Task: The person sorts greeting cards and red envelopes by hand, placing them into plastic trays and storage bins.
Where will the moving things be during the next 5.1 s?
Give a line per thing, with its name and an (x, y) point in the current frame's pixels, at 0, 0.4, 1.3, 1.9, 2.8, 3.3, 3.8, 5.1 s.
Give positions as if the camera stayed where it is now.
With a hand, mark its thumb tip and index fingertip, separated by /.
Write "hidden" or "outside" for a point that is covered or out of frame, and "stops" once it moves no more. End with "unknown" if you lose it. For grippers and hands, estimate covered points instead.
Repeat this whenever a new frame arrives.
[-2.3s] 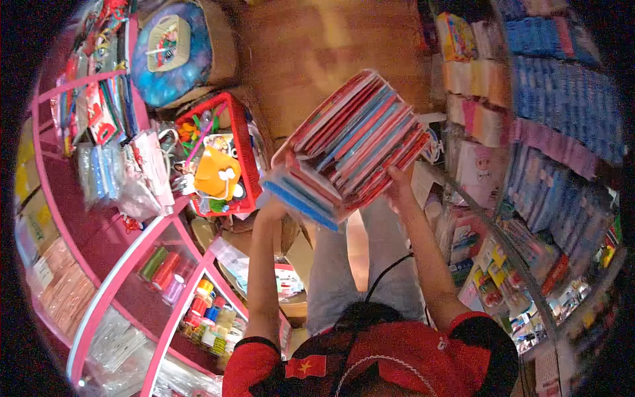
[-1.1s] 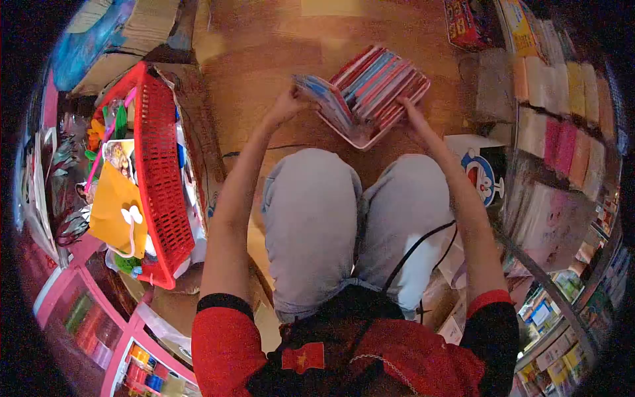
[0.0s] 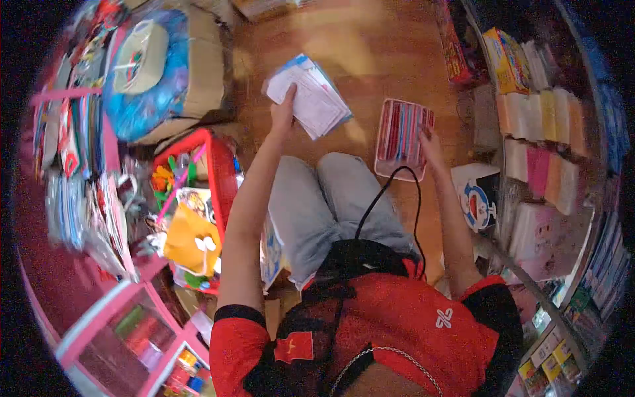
pink plastic tray: (404, 140) (408, 147) (404, 144) (409, 147) (370, 88) (416, 111) (420, 97) (429, 139)
small stack of white and blue cards: (309, 96) (327, 92) (327, 105) stops
large bunch of colorful wrapped envelopes: (407, 131) (408, 132) (406, 135) (409, 137) (329, 73) stops
left hand: (296, 85)/(288, 87) (319, 83)/(311, 77) (384, 148)/(379, 135) (386, 157)/(384, 142) (351, 114)/(361, 107) (390, 141)/(390, 131) (373, 117)/(363, 94) unknown
right hand: (417, 130)/(420, 122) (395, 136)/(422, 135) (411, 138)/(439, 142) (428, 149)/(428, 158) (339, 78)/(340, 65) (413, 104)/(421, 93) (432, 116)/(434, 115) (510, 244)/(512, 229)

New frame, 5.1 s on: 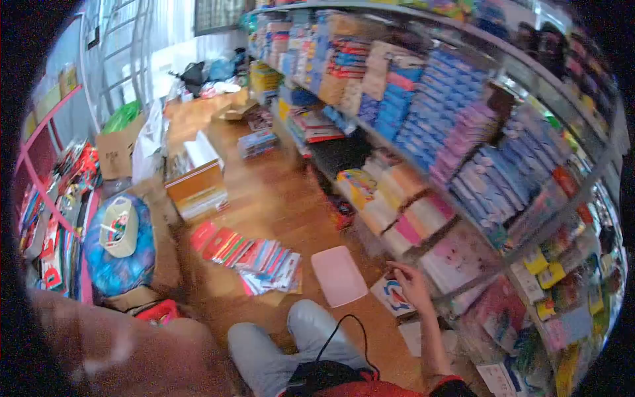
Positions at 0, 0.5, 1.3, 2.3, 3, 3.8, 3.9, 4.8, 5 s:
dark gray cloth: hidden hidden hidden (289, 312) (211, 284) (211, 286) (210, 287) (214, 292) (213, 292)
right hand: (398, 272)/(393, 266) (513, 192)/(511, 177) (501, 31)/(515, 34) (305, 301)/(300, 308) (249, 244)/(247, 238) (229, 246)/(222, 242) (234, 238)/(231, 235) (220, 247)/(212, 237) (218, 244)/(213, 238)

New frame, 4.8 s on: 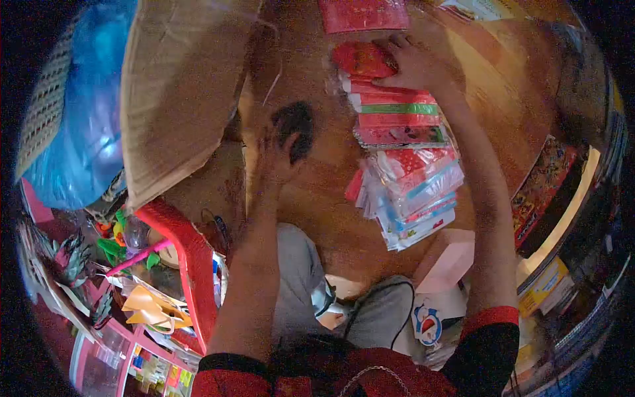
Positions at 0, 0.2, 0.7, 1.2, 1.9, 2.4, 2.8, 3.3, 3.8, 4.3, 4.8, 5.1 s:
dark gray cloth: (294, 129) (292, 130) (291, 129) (290, 129) (291, 126) (291, 123) (284, 159) (377, 243) (387, 248) (389, 249) stops
red lion-dance envelope pack: (369, 60) (371, 59) (365, 59) (365, 58) (490, 125) (467, 237) (459, 279) (458, 247) (468, 251) (456, 245) stops
left hand: (302, 157)/(296, 131) (305, 157)/(297, 132) (306, 156)/(296, 131) (303, 156)/(295, 130) (302, 155)/(292, 129) (298, 145)/(288, 123) (281, 167)/(280, 158) (370, 247)/(377, 246) (381, 255)/(388, 248) (382, 255)/(389, 251) stops
right hand: (381, 82)/(383, 39) (384, 75)/(381, 45) (376, 78)/(382, 51) (385, 78)/(386, 55) (516, 132)/(506, 120) (483, 255)/(487, 239) (467, 293)/(470, 286) (459, 260)/(463, 254) (463, 264)/(468, 261) (462, 256)/(471, 248) (442, 251)/(465, 250) (446, 250)/(464, 251)

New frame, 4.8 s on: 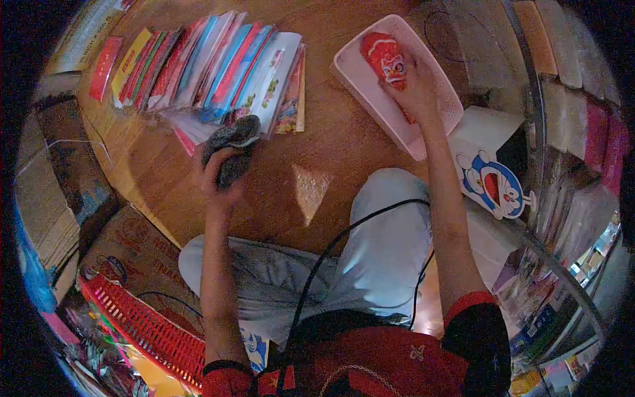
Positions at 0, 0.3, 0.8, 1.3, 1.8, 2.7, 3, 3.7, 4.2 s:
pink plastic tray: (398, 87) (400, 83) (404, 76) (409, 87) (411, 79) stops
dark gray cloth: (231, 148) (234, 147) (229, 158) (245, 174) (235, 186) (233, 172) (235, 174) (288, 194) (370, 249)
red lion-dance envelope pack: (391, 69) (393, 63) (400, 60) (410, 70) stops
left hand: (245, 162)/(232, 147) (245, 165)/(234, 148) (236, 174)/(232, 160) (257, 188)/(235, 160) (280, 351)/(268, 341) (307, 357)/(302, 346) (307, 364)/(303, 355) (278, 372)/(269, 363) (288, 323)/(272, 305)
right hand: (380, 83)/(405, 52) (381, 75)/(405, 53) (387, 67)/(418, 51) (429, 137)/(446, 119) (261, 224)/(234, 209) (258, 202)/(231, 187) (256, 201)/(232, 188) (297, 206)/(286, 180) (371, 260)/(370, 232)

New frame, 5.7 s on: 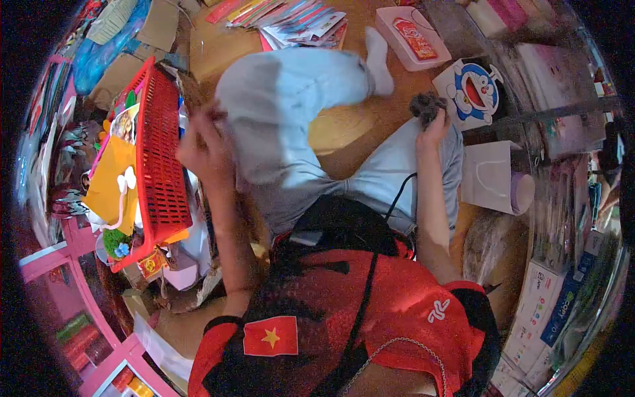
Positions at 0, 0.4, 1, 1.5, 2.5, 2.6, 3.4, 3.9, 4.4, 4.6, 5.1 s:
dark gray cloth: (428, 107) (415, 104) (361, 110) (359, 106) (363, 111) (359, 108) (350, 48) (342, 43) (343, 48) (340, 41) (339, 39)
left hand: (203, 113)/(215, 108) (234, 58)/(240, 62) (303, 39)/(308, 29) (331, 57)/(334, 56) (297, 45)/(299, 35) (235, 66)/(235, 58) (242, 132)/(236, 128) (234, 136)/(228, 134) (233, 139)/(224, 136) (232, 136)/(222, 135) (234, 136)/(222, 131)
right hand: (438, 108)/(440, 102) (429, 100)/(423, 95) (373, 98)/(367, 101) (366, 97)/(362, 98) (371, 104)/(370, 104) (366, 103)/(366, 101) (343, 48)/(356, 44) (335, 46)/(344, 38) (339, 52)/(350, 41) (335, 45)/(349, 35) (332, 33)/(349, 33)

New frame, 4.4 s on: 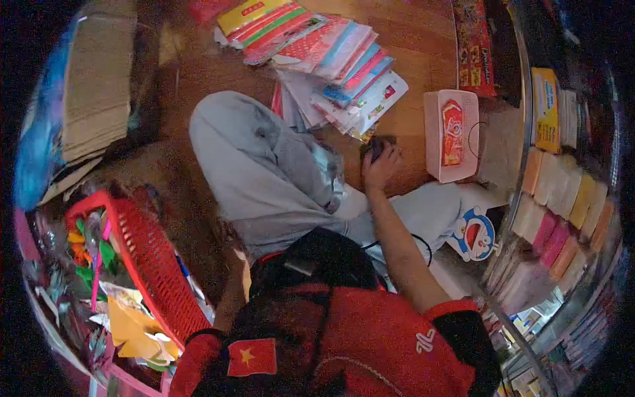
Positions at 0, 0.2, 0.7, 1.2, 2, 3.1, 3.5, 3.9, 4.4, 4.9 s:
dark gray cloth: (377, 149) (378, 138) (377, 131) (372, 138) (330, 188) (307, 246) (318, 231) (335, 232) (321, 141) (305, 117)
left hand: (229, 232)/(217, 222) (228, 229)/(215, 221) (229, 227)/(214, 218) (226, 235)/(213, 227) (278, 316)/(267, 314) (283, 319)/(272, 318) (283, 320)/(272, 320) (286, 315)/(274, 315) (285, 319)/(276, 318) (282, 320)/(275, 318)
right hand: (370, 152)/(389, 142) (370, 142)/(391, 132) (373, 126)/(391, 121) (364, 133)/(375, 114) (313, 181)/(312, 164) (291, 246)/(289, 236) (300, 231)/(299, 219) (319, 237)/(319, 220) (314, 155)/(321, 126) (304, 124)/(310, 116)

